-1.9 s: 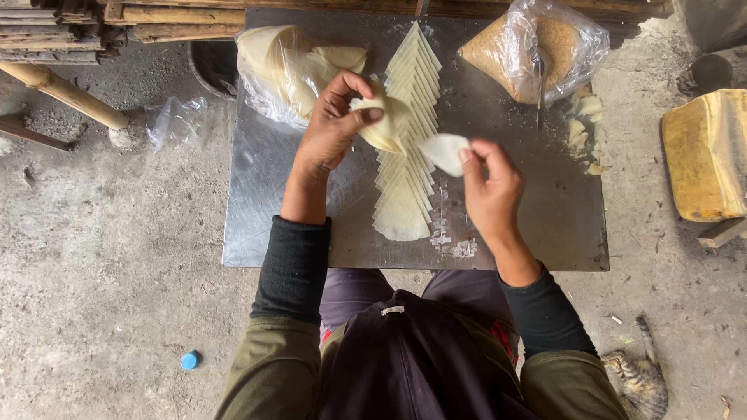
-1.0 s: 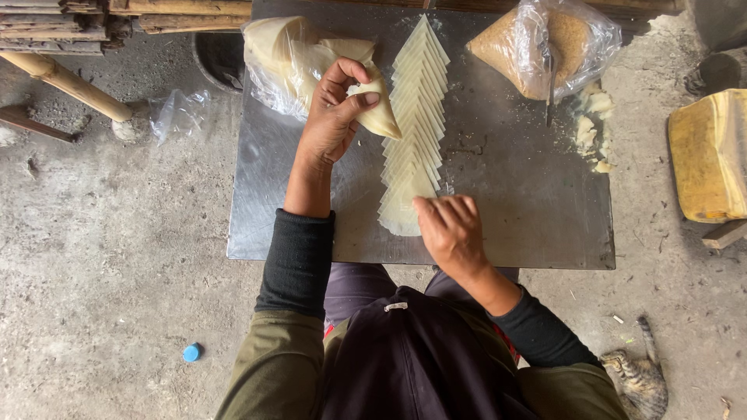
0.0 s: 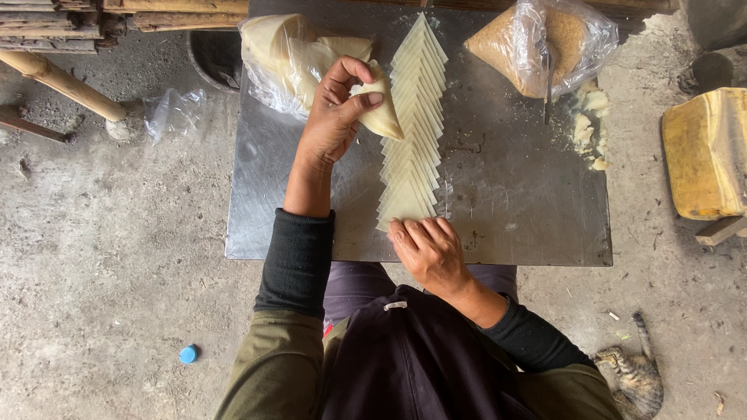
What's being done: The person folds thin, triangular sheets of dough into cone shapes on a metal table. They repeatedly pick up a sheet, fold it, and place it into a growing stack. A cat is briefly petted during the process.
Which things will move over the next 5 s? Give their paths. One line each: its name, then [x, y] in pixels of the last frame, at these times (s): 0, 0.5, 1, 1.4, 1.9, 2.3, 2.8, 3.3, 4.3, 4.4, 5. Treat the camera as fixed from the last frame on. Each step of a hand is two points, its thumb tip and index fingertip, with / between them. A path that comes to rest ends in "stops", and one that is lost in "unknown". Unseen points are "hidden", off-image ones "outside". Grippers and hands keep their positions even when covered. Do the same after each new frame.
small stack of triangular dough sheets: [381, 110] [412, 121] [410, 134] [382, 104] [376, 102] [377, 104] [390, 105] [406, 120] [413, 133] stops
thin triangular dough sheet: hidden hidden [435, 128] [473, 151] [403, 215] [403, 219] [404, 225] stops
left hand: [378, 98]/[368, 78] [415, 135]/[417, 105] [416, 134]/[416, 110] [381, 94]/[373, 71] [373, 92]/[366, 70] [373, 93]/[366, 72] [387, 99]/[381, 78] [413, 129]/[416, 99] [417, 131]/[421, 110] stops
right hand: [390, 239]/[394, 221] [423, 147]/[435, 126] [434, 136]/[434, 129] [473, 153]/[473, 148] [401, 237]/[398, 223] [394, 243]/[391, 229] [408, 209]/[413, 190] [419, 135]/[429, 114] [434, 128]/[431, 128] stops

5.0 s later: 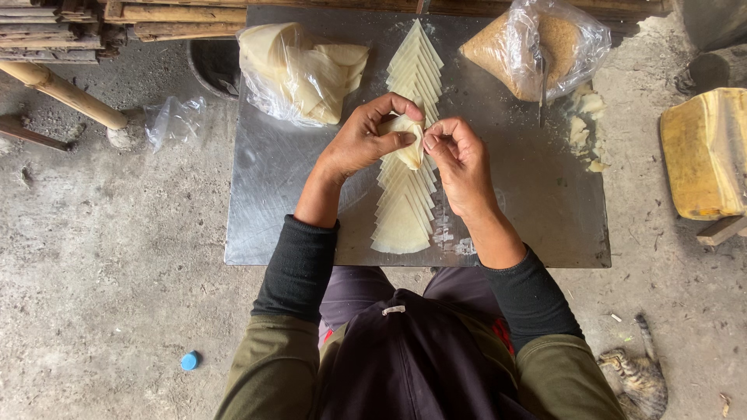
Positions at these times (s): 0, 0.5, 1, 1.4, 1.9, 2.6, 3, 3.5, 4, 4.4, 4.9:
small stack of triangular dough sheets: [406, 140] [405, 140] [404, 135] [407, 132] [375, 110] [364, 104] [362, 107] [363, 106] [365, 107] [334, 131] [313, 187]
thin triangular dough sheet: hidden hidden [427, 129] [441, 135] [459, 150] [405, 215] [400, 226] [398, 231] [396, 236] stops
left hand: [410, 140]/[418, 116] [410, 140]/[417, 116] [407, 133]/[411, 110] [404, 134]/[406, 111] [363, 100]/[354, 76] [354, 95]/[346, 72] [354, 99]/[346, 75] [354, 98]/[346, 75] [355, 99]/[346, 75] [310, 132]/[305, 114] [293, 198]/[294, 186]
right hand: [426, 138]/[428, 136] [424, 143]/[427, 139] [419, 151]/[423, 133] [451, 137]/[448, 134] [468, 149]/[467, 144] [418, 199]/[417, 190] [397, 248]/[392, 234] [394, 256]/[387, 242] [387, 263]/[386, 245] [399, 262]/[404, 241] [561, 183]/[560, 166]

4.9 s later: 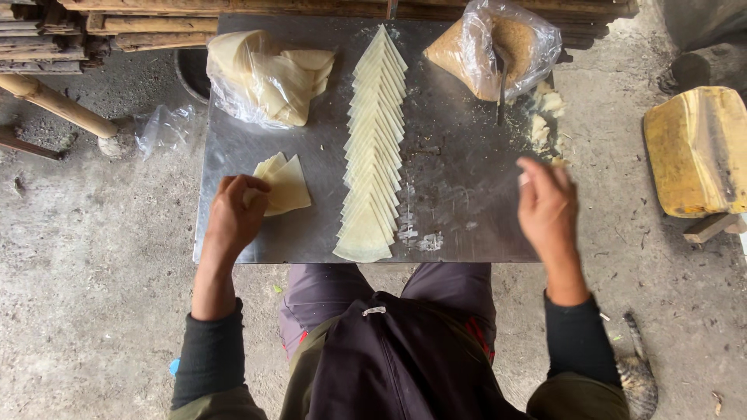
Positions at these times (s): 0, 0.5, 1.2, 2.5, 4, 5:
left hand: [261, 196]/[263, 184] [322, 211]/[310, 183] [342, 210]/[332, 182] unknown
right hand: [525, 179]/[523, 162] [562, 122]/[560, 94] [558, 122]/[542, 96] [551, 129]/[537, 91] [561, 126]/[543, 103] [527, 113]/[531, 110]

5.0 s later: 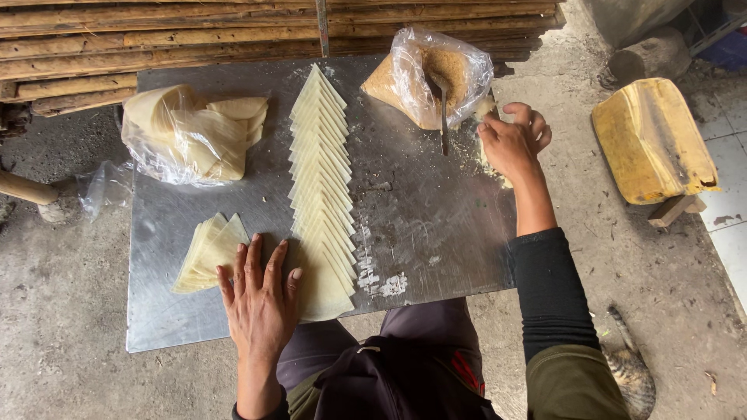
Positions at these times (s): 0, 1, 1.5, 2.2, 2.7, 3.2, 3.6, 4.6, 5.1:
right hand: [480, 130]/[485, 126] [495, 137]/[488, 126] [497, 132]/[489, 111] [499, 132]/[485, 132] [502, 136]/[491, 115] [510, 138]/[499, 118] [502, 139]/[492, 124] [511, 116]/[494, 115] [364, 266]/[342, 260]

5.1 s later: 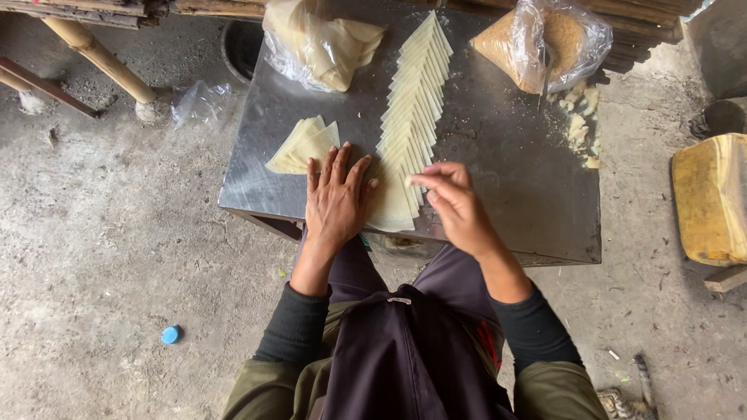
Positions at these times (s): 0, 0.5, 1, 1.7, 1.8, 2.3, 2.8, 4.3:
small lump of pale dough paste: [409, 181] [398, 178] [392, 179] [399, 174] [399, 174] [400, 177] hidden hidden
left hand: [376, 179]/[366, 155] [384, 184]/[367, 153] [385, 186]/[369, 154] [383, 190]/[387, 163] [384, 191]/[387, 163] [386, 192]/[387, 163] [386, 191]/[386, 163] [383, 163]/[385, 134]
right hand: [431, 191]/[415, 178] [422, 194]/[400, 178] [426, 200]/[397, 181] [426, 186]/[400, 174] [427, 187]/[403, 172] [446, 179]/[405, 171] [420, 187]/[397, 171] [426, 167]/[401, 152]

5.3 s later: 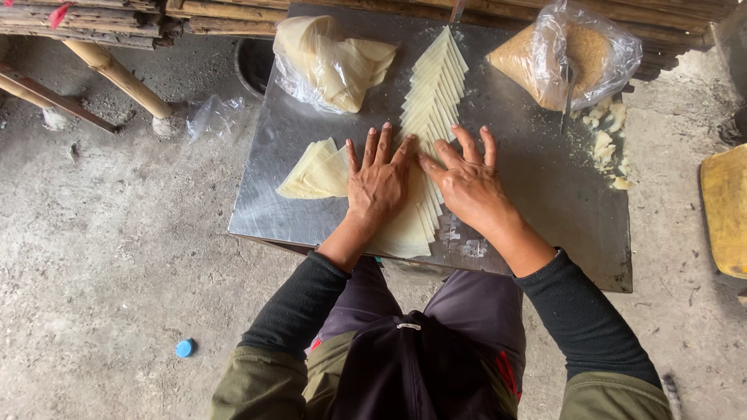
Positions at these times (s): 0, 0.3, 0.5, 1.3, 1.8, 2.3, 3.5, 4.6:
right hand: [437, 173]/[423, 160] [446, 164]/[421, 149] [445, 159]/[421, 143] [455, 141]/[428, 129] [465, 141]/[425, 133] [463, 130]/[446, 110] [620, 126]/[613, 110] [483, 132]/[463, 126]

